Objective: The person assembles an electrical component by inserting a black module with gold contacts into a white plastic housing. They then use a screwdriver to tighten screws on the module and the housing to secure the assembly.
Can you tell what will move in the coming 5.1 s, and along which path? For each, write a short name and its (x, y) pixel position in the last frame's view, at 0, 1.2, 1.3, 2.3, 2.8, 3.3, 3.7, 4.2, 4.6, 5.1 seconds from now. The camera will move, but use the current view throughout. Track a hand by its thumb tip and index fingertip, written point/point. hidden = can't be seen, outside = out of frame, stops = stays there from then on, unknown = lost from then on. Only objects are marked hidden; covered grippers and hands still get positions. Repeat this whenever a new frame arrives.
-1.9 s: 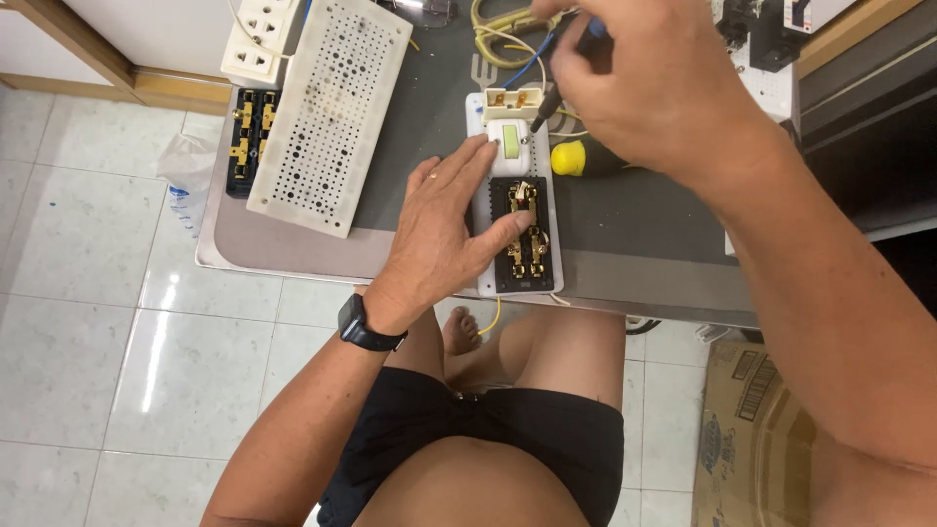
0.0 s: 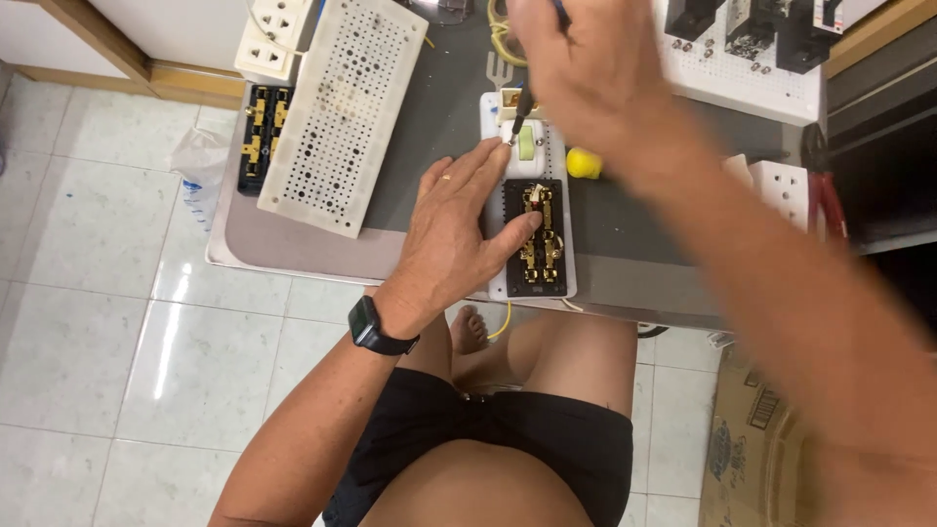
small black screwdriver with blue cap: hidden (515, 87) (521, 89) (523, 93) (527, 91) (531, 94) (539, 102) (531, 104) (526, 103) (540, 88)

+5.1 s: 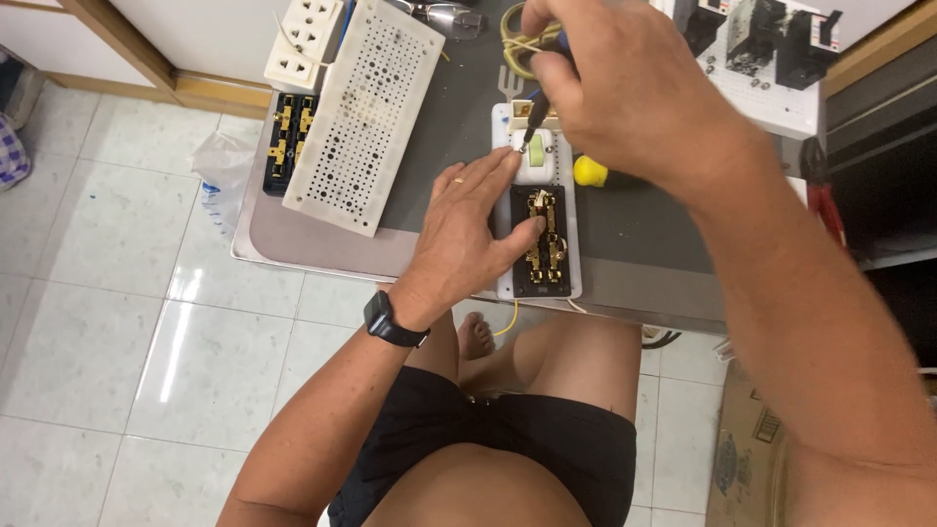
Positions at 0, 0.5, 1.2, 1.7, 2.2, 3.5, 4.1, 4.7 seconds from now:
small black screwdriver with blue cap: (545, 94) (546, 95) (565, 100) (618, 104) (664, 268) (581, 326) (562, 316) (556, 329)
left hand: (536, 221)/(517, 156) (535, 222)/(517, 158) (522, 165)/(524, 142) (512, 146)/(496, 167) (510, 157)/(569, 152) (520, 144)/(564, 146) (531, 162)/(552, 129) (556, 157)/(562, 129)
right hand: (550, 59)/(543, 42) (547, 54)/(534, 45) (568, 63)/(543, 27) (641, 62)/(610, 22) (627, 265)/(620, 220) (537, 286)/(573, 260) (519, 289)/(570, 259) (520, 290)/(562, 261)

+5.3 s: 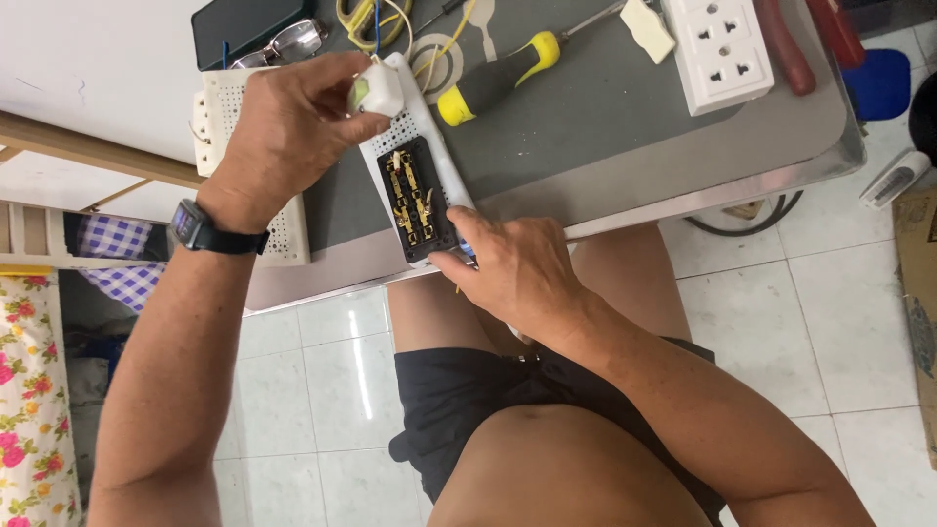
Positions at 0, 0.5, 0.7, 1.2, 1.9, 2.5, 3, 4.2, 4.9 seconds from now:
small black screwdriver with blue cap: (489, 281) (486, 275) (486, 265) (536, 295) (515, 297) (477, 164) (317, 96) (311, 77) (318, 76)
white switch with green rocker: (376, 91) (370, 100) (376, 110) (375, 111) (378, 135) (375, 130) (369, 136) stops
white perforated housing with black gold-contact module: (411, 161) (411, 162) (410, 160) (412, 160) (415, 177) (421, 174) stops
left hand: (385, 128)/(374, 69) (370, 128)/(360, 72) (386, 136)/(368, 83) (388, 131)/(367, 81) (398, 152)/(370, 112) (394, 151)/(369, 105) (390, 152)/(357, 108) (393, 150)/(346, 107) (383, 143)/(362, 117)
right hand: (435, 251)/(454, 212) (436, 248)/(465, 228) (439, 246)/(462, 223) (505, 267)/(503, 251) (485, 267)/(484, 230) (463, 160)/(480, 21) (318, 75)/(262, 9) (290, 46)/(297, 39) (310, 49)/(299, 45)

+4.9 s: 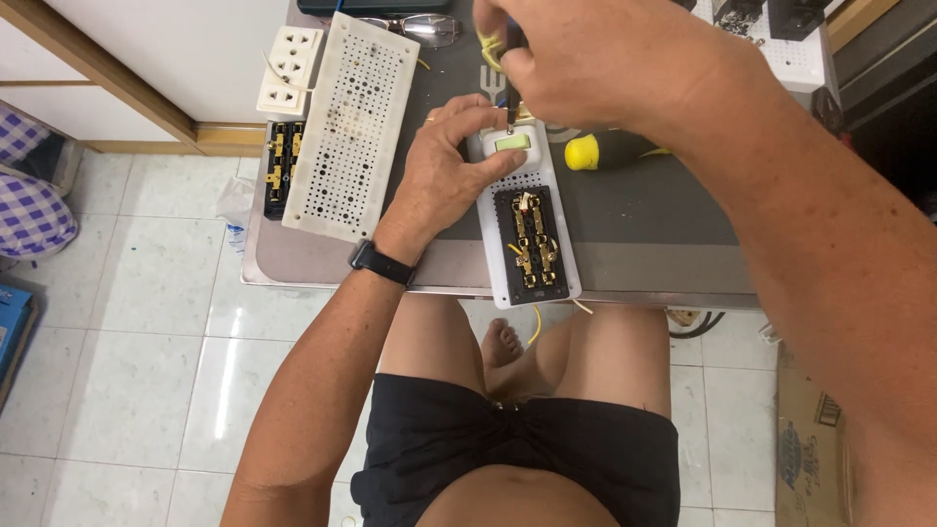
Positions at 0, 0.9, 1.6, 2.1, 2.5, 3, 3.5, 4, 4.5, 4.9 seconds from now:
small black screwdriver with blue cap: (514, 73) (522, 66) (541, 69) (529, 67) (554, 93) (547, 94) (522, 108) (528, 107) (519, 111) (531, 108)
left hand: (522, 158)/(512, 126) (520, 155)/(494, 85) (530, 170)/(514, 103) (530, 172)/(509, 104) (529, 172)/(509, 106) (529, 172)/(509, 107) (528, 172)/(509, 106) (510, 161)/(509, 104) (508, 164)/(504, 96) (506, 173)/(502, 99)
right hand: (525, 48)/(513, 39) (565, 38)/(548, 47) (541, 39)/(583, 53) (510, 28)/(566, 55) (553, 69)/(561, 82) (536, 78)/(573, 81) (498, 89)/(557, 74) (529, 74)/(556, 83) (563, 64)/(593, 92) (614, 47)/(618, 84)

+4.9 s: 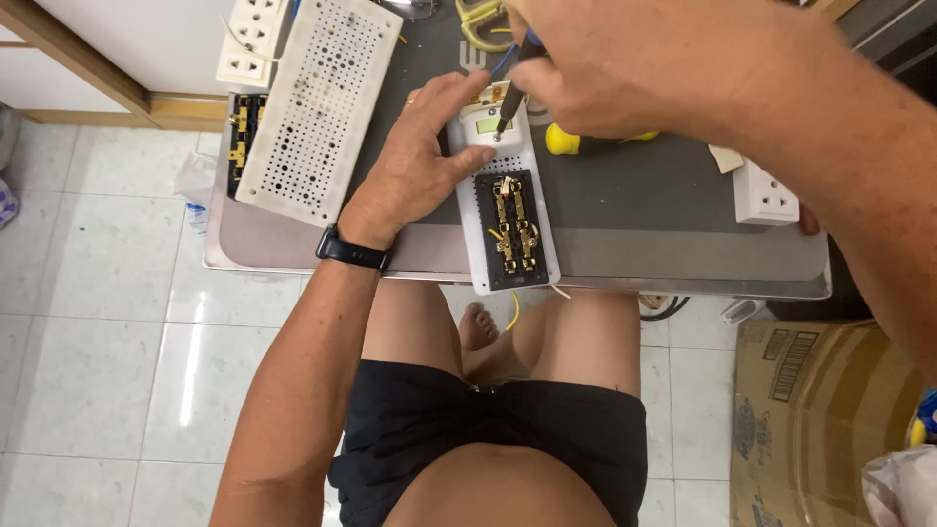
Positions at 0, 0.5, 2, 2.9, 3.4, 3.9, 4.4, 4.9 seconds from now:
small black screwdriver with blue cap: (518, 85) (509, 83) (542, 56) (504, 36) (520, 36) (515, 35) (547, 48) (548, 83)
left hand: (489, 153)/(487, 75) (487, 155)/(482, 75) (494, 153)/(481, 67) (495, 155)/(486, 75) (494, 154)/(485, 75) (494, 158)/(487, 78) (492, 155)/(489, 85) (495, 157)/(496, 116)
right hand: (605, 23)/(608, 63) (568, 33)/(552, 41) (542, 29)/(560, 35) (497, 7)/(542, 22) (511, 5)/(563, 7) (527, 4)/(546, 43) (555, 29)/(562, 35) (544, 64)/(564, 66)

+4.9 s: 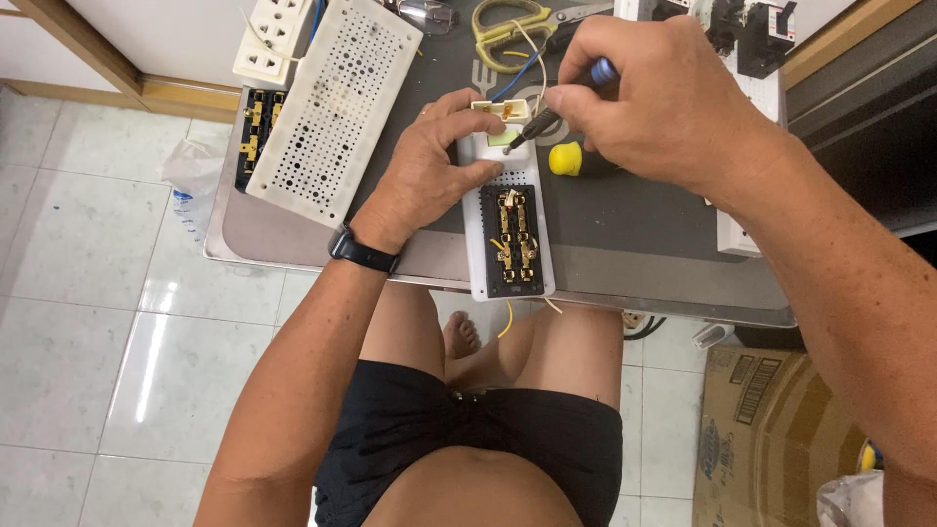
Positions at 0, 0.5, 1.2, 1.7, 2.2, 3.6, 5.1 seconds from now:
small black screwdriver with blue cap: (556, 110) (550, 116) (517, 116) (527, 120) (534, 115) (641, 195) (550, 59)
left hand: (497, 172)/(501, 134) (495, 170)/(499, 132) (497, 170)/(500, 137) (495, 170)/(501, 132) (480, 144)/(493, 107) (492, 164)/(494, 98) (499, 160)/(498, 127)
right hand: (554, 92)/(573, 96) (557, 110)/(565, 102) (535, 104)/(549, 91) (525, 118)/(574, 99) (541, 131)/(563, 106) (652, 199)/(652, 190) outside/(543, 19)

